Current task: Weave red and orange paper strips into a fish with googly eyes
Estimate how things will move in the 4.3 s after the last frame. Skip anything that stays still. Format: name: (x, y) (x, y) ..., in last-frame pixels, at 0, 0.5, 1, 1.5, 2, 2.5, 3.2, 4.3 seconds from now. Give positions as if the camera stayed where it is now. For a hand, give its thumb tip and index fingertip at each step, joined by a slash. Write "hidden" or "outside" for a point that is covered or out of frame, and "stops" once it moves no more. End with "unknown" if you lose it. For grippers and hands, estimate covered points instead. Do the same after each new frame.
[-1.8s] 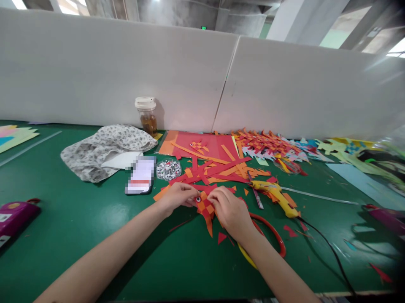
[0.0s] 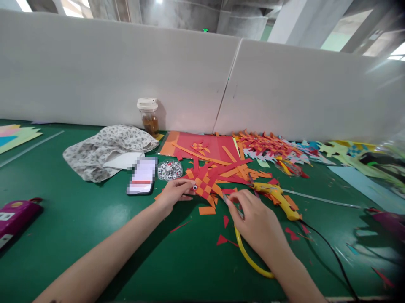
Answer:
woven red and orange paper fish: (203, 186) (205, 185) (213, 188) (217, 206) (218, 210) stops
scissors with red and yellow handles: (244, 229) (254, 225) (255, 217) (239, 215) (241, 216) (241, 220) stops
left hand: (196, 182)/(196, 184) (196, 184)/(196, 183) (203, 188)/(203, 191) (209, 198)/(211, 197) (210, 201)/(211, 201) (212, 203)/(212, 204) (211, 205)/(211, 204) (211, 201)/(211, 203)
right hand: (231, 204)/(230, 203) (275, 242)/(268, 218) (252, 227)/(260, 202) (236, 220)/(238, 196) (235, 224)/(237, 198) (235, 230)/(235, 202) (236, 228)/(236, 203) (237, 223)/(237, 202)

